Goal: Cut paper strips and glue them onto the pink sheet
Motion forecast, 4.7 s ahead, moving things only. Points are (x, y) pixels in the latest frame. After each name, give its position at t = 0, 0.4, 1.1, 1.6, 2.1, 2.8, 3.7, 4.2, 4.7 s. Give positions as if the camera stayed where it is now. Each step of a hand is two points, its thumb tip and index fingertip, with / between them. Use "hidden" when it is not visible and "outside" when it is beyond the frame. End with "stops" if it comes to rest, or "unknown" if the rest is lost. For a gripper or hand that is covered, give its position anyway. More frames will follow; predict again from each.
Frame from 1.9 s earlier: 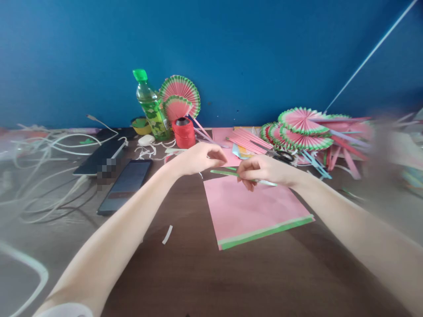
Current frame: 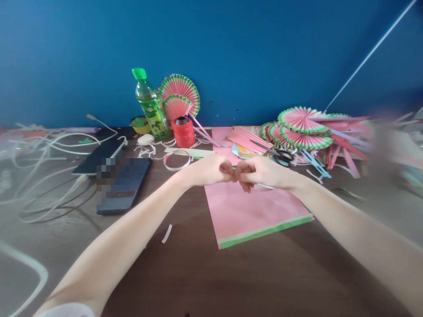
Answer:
thin green paper strip: (235, 169) (234, 169) (234, 169) (235, 168) (235, 168) (235, 168) (238, 174) (237, 175) (231, 180)
left hand: (234, 180)/(233, 181) (231, 179)/(232, 181) (233, 182)/(232, 183) (231, 178)/(232, 180) (234, 179)/(230, 180) (231, 177)/(233, 180) (193, 161)/(188, 167) (198, 151)/(198, 156) (227, 179)/(225, 183)

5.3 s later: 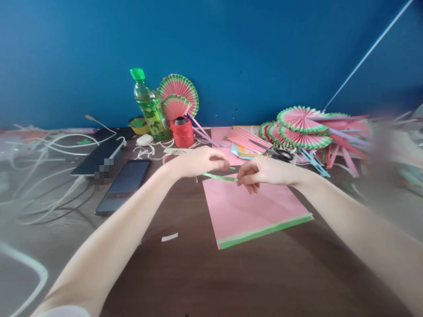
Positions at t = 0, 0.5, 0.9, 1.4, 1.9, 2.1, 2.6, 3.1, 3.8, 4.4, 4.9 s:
thin green paper strip: (231, 179) (233, 172) (232, 171) (233, 169) (232, 169) (233, 169) (232, 168) (228, 173) (218, 168) (226, 164) (231, 160)
white tape backing strip: hidden hidden hidden hidden hidden hidden hidden (239, 172) (271, 163) hidden hidden
left hand: (228, 166)/(228, 170) (222, 175)/(220, 180) (226, 177)/(232, 181) (229, 176)/(231, 181) (228, 175)/(230, 182) (228, 175)/(228, 182) (228, 176)/(229, 181) (220, 176)/(222, 181) (210, 171)/(210, 174) (220, 165)/(224, 166) (211, 179)/(216, 181)
right hand: (241, 184)/(240, 188) (240, 164)/(239, 169) (238, 176)/(235, 180) (236, 176)/(236, 180) (237, 177)/(236, 181) (240, 176)/(237, 180) (241, 176)/(235, 180) (249, 173)/(249, 177) (287, 159)/(294, 164) (262, 149)/(254, 147) (252, 160)/(255, 161)

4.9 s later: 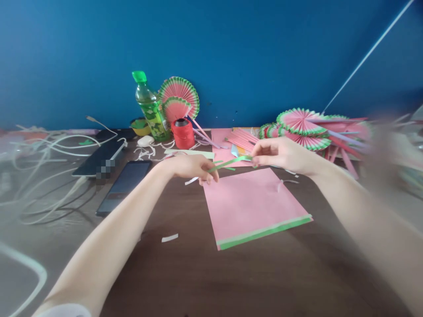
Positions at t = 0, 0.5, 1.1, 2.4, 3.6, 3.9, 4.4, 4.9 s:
thin green paper strip: (231, 162) (257, 147) (260, 162) (236, 165) (227, 173) stops
pink sheet with green border: (252, 206) (252, 206) (240, 207) stops
left hand: (211, 180)/(216, 182) (199, 163)/(199, 165) (213, 201)/(209, 195) (220, 163)/(216, 174) (202, 177)/(199, 179) (198, 177)/(198, 178) (196, 180)/(199, 182) (196, 179)/(199, 182)
right hand: (252, 162)/(254, 163) (261, 149)/(264, 151) (270, 170)/(275, 175) (257, 167)/(257, 164) (252, 171)/(249, 164) (253, 172)/(251, 168) (257, 176)/(253, 172) (257, 175)/(255, 171)

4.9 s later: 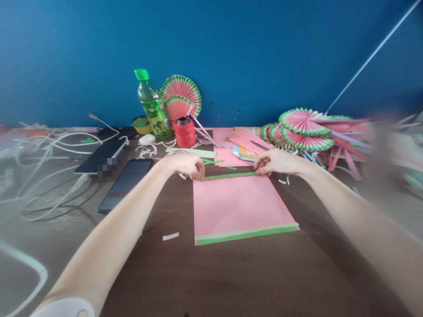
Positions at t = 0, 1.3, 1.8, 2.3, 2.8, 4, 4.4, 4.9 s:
left hand: (197, 178)/(200, 181) (202, 180)/(198, 180) (202, 181)/(193, 180) (201, 180)/(193, 179) (199, 181)/(193, 180) (250, 194)/(256, 180) stops

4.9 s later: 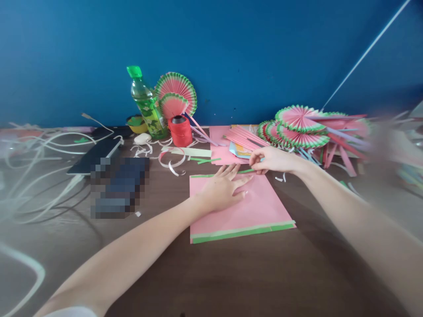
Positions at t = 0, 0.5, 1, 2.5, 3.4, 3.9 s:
wide pale green paper strip: (188, 151) (188, 151) (188, 151) (188, 151) (188, 151) (199, 150)
left hand: (247, 193)/(251, 177) (247, 194)/(247, 175) (247, 193)/(245, 172) (247, 193)/(246, 172) (189, 148)/(194, 148) (196, 154)/(201, 149)
right hand: (253, 170)/(251, 167) (254, 170)/(253, 169) (255, 171)/(254, 170) (252, 164)/(270, 165) (245, 173)/(260, 173) (244, 163)/(253, 169)

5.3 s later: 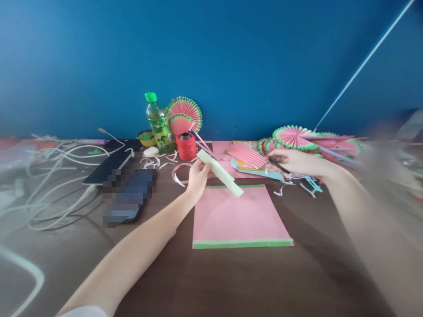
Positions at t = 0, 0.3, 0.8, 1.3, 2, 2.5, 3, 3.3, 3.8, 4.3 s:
wide pale green paper strip: (220, 173) (218, 169) (219, 170) (219, 170) (218, 169) (213, 166) stops
left hand: (212, 164)/(211, 163) (210, 162)/(208, 162) (209, 162)/(207, 162) (211, 162)/(209, 161) (208, 163)/(207, 161) (204, 162)/(202, 159) stops

